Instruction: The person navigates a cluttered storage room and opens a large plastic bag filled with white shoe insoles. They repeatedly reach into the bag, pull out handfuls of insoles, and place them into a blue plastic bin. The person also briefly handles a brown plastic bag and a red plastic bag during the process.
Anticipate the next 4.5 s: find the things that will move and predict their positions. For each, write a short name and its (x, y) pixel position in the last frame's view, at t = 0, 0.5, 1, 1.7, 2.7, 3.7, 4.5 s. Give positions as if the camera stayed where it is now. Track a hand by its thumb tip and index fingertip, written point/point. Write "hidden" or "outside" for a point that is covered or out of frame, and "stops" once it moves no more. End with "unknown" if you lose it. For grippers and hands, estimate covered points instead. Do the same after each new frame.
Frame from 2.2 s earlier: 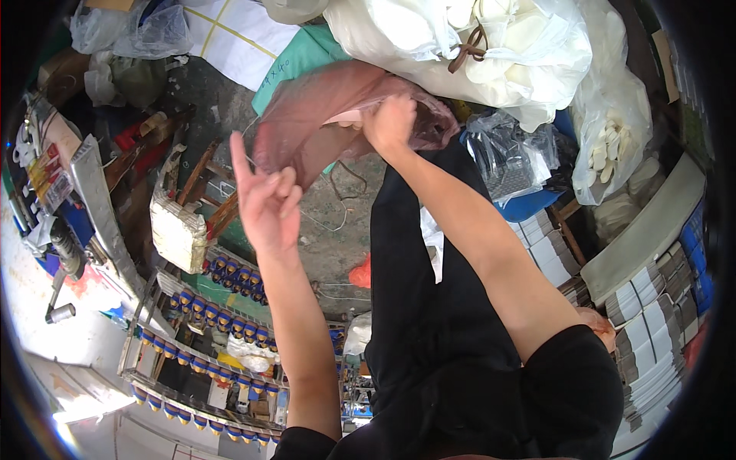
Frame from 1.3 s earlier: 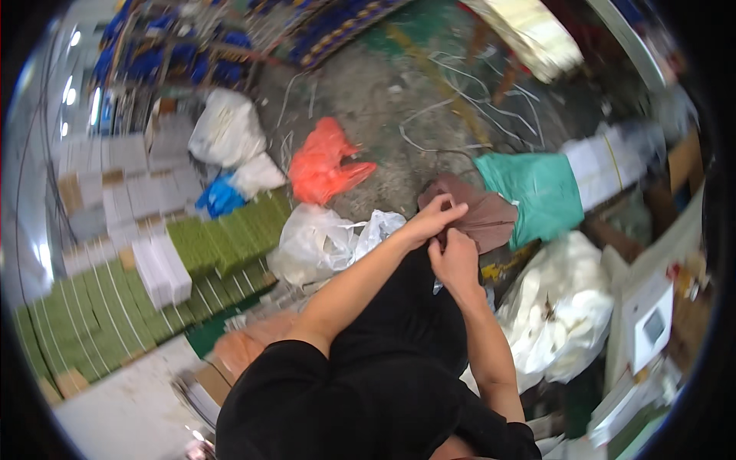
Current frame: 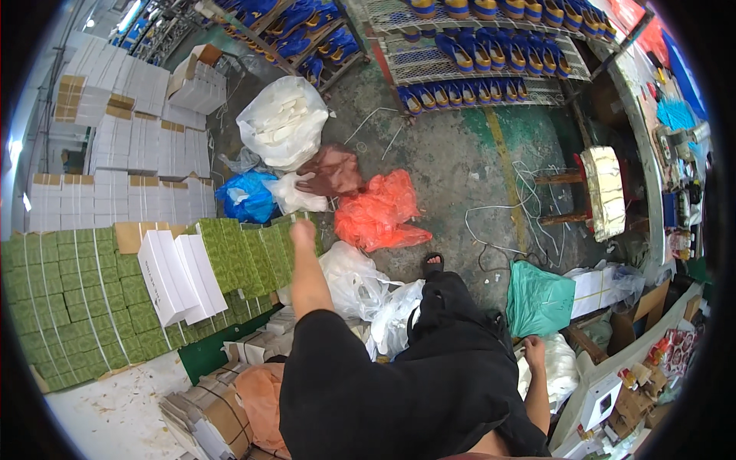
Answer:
left hand: (287, 218)/(293, 219) (473, 276)/(472, 271) (536, 311)/(538, 301) (539, 315)/(539, 304) (526, 389)/(535, 376) (512, 427)/(511, 425) (498, 429)/(501, 438)
right hand: (519, 336)/(519, 336) (520, 345)/(519, 343) (496, 384)/(487, 384) (474, 360)/(466, 360) (455, 373)/(449, 363) (471, 414)/(470, 414) (458, 434)/(451, 442)

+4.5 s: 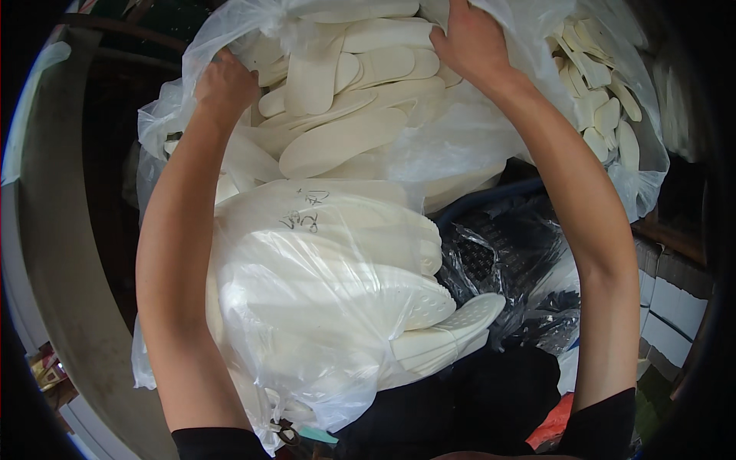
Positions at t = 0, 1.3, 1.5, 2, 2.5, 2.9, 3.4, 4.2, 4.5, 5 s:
large translucent bag of white insoles: (357, 92) (397, 126) (395, 123) (394, 111) (373, 98) (325, 85) (351, 97) (357, 98) stops
large bundle of white insoles: hidden hidden hidden hidden (350, 8) (350, 8) (364, 26) (362, 35) (361, 54) (363, 80)
left hand: (254, 71)/(222, 44) (397, 231)/(385, 231) (404, 209)/(396, 181) (373, 141)/(364, 136) outside outside outside (345, 38)/(342, 31) (345, 43)/(343, 31) (339, 43)/(337, 26)
right hand: (441, 26)/outside (485, 194)/(482, 176) (496, 208)/(489, 196) (444, 110)/(448, 91) (396, 21)/(413, 7) (375, 22)/outside (388, 26)/(386, 11) (390, 32)/(373, 9) (413, 43)/(397, 29) (418, 63)/(389, 52)

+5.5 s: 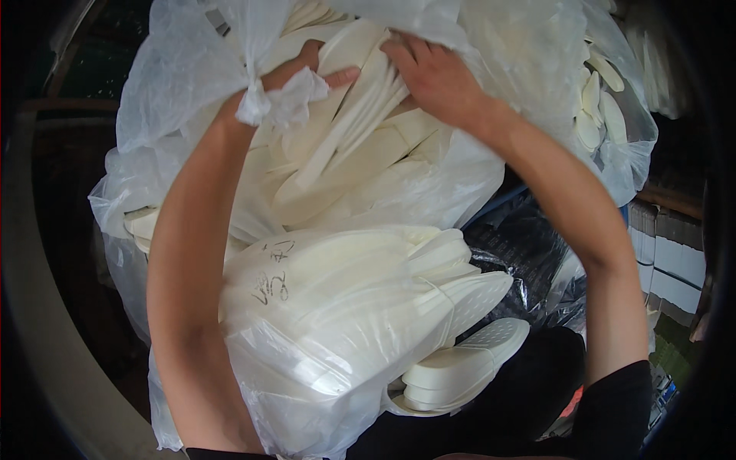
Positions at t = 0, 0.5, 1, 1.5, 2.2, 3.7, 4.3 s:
large bundle of white insoles: (351, 109) (351, 105) (347, 103) (355, 95) (326, 118) (296, 126) (308, 146)
bundle of white insoles: hidden hidden hidden hidden hidden (241, 32) (304, 72)
left hand: (350, 86)/(324, 54) (349, 102)/(344, 54) (339, 89)/(339, 53) (338, 84)/(321, 46) (310, 102)/(324, 74) (214, 31)/(209, 4) (241, 115)/(226, 49)
right hand: (405, 91)/(381, 51) (415, 100)/(401, 63) (418, 97)/(386, 56) (398, 82)/(382, 55) (380, 100)/(358, 89) (363, 104)/(348, 108) (366, 114)/(340, 108)

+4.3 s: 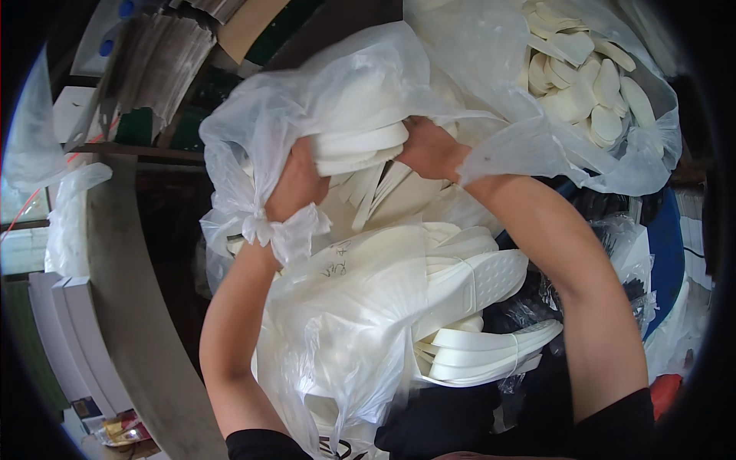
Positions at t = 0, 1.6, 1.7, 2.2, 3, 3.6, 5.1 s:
large bundle of white insoles: (379, 184) (682, 297) (681, 298) (666, 302) (633, 321) (622, 320) (626, 321)
bundle of white insoles: (357, 132) hidden hidden (687, 295) (604, 318) (610, 326) (600, 334)
right hand: (412, 154)/(394, 152) (666, 350)/(674, 328) (665, 351)/(672, 329) (656, 347)/(659, 322) (647, 356)/(638, 333) (637, 351)/(625, 331) (633, 359)/(629, 335)

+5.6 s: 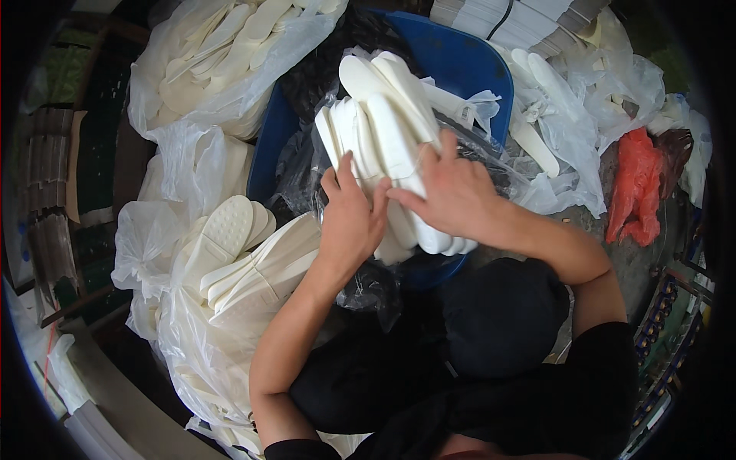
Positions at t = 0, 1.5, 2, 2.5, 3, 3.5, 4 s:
large translucent bag of white insoles: (190, 178) (165, 191) (164, 207) (167, 214) (174, 208) (182, 215) (182, 215)
large bundle of white insoles: (412, 149) (413, 176) stops
small stack of white insoles: hidden (158, 223) (158, 223) (159, 230) (164, 221) (161, 227) (151, 243)
left hand: (387, 182)/(338, 157) (135, 214)/(112, 192) (180, 234)/(164, 216) (180, 240)/(158, 227) (187, 234)/(164, 222) (161, 228)/(151, 220) (129, 217)/(141, 210)
right hand: (401, 193)/(436, 164) (174, 238)/(178, 232) (121, 180)/(109, 159) (126, 193)/(132, 185) (139, 185)/(133, 181) (153, 181)/(149, 172) (167, 171)/(160, 159)

